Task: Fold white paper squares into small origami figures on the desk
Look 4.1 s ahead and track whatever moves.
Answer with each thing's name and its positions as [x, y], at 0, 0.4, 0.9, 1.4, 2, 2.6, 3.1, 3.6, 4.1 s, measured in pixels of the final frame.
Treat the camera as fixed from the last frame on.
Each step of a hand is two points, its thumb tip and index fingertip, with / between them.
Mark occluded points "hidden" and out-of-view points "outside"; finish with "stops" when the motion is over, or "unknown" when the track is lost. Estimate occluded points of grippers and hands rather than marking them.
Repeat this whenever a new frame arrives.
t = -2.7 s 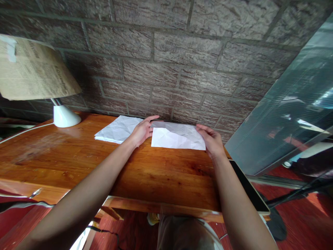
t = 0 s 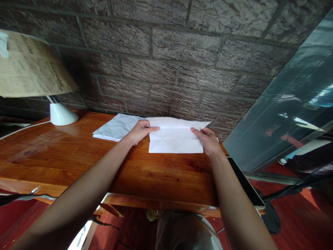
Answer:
white creased paper square: [176, 135] [178, 142] [169, 151] [166, 154] [166, 154] [168, 152] [167, 149] [167, 150] [180, 154]
left hand: [161, 128]/[159, 126] [146, 113]/[158, 118] [175, 140]/[174, 142] [172, 130]/[171, 131] [172, 130]/[171, 128] [168, 124]/[166, 124] [163, 121]/[163, 125] [168, 129]/[168, 122] [170, 134]/[167, 134]
right hand: [191, 129]/[192, 127] [192, 132]/[195, 130] [188, 125]/[186, 124] [175, 134]/[172, 133] [176, 132]/[173, 131] [178, 129]/[176, 132] [178, 129]/[181, 132] [178, 129]/[179, 130] [178, 130]/[179, 130]

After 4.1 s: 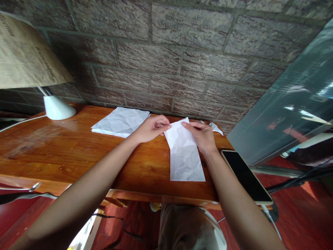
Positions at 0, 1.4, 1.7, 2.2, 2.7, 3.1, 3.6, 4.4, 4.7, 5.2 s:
white creased paper square: [184, 149] [187, 156] [190, 160] [184, 151] [182, 148] [184, 148] [185, 148] [180, 147] [182, 148] [180, 155]
left hand: [174, 128]/[170, 128] [175, 135]/[171, 137] [170, 154]/[168, 153] [173, 135]/[164, 135] [174, 128]/[162, 130] [175, 129]/[167, 127] [176, 128]/[168, 129] [174, 123]/[166, 120] [175, 124]/[172, 119] [176, 125]/[175, 121]
right hand: [182, 123]/[182, 123] [180, 124]/[180, 129] [177, 128]/[178, 134] [180, 126]/[178, 131] [180, 127]/[178, 127] [189, 117]/[186, 125] [187, 119]/[188, 120] [187, 118]/[190, 123] [187, 119]/[189, 123] [176, 126]/[179, 128]

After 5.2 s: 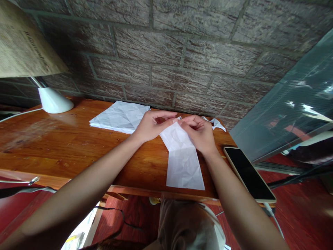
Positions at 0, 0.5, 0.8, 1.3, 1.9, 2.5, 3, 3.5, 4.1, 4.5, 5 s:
left hand: [178, 120]/[177, 116] [179, 123]/[178, 119] [179, 122]/[177, 118] [179, 122]/[177, 119] [180, 122]/[177, 120] [180, 121]/[177, 119] [179, 122]/[176, 120] [180, 123]/[176, 118] [178, 125]/[174, 119] [180, 125]/[176, 123] [175, 113]/[175, 124]
right hand: [178, 121]/[181, 123] [178, 122]/[181, 123] [178, 122]/[180, 123] [178, 122]/[178, 122] [180, 120]/[177, 122] [178, 122]/[176, 122] [178, 122]/[176, 122] [181, 119]/[181, 122] [189, 114]/[188, 118] [193, 112]/[192, 116] [194, 113]/[193, 115]

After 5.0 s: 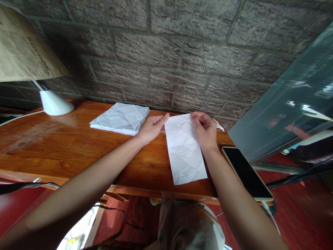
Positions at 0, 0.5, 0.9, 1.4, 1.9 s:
white creased paper square: [185, 147] [186, 144] [189, 144] [190, 140] [199, 133]
left hand: [172, 114]/[173, 125] [179, 129]/[177, 124] [181, 133]/[178, 133] [184, 138]/[179, 140] [183, 150]/[183, 145]
right hand: [191, 113]/[191, 115] [194, 112]/[193, 114] [198, 111]/[197, 113] [205, 109]/[203, 113] [219, 112]/[220, 114]

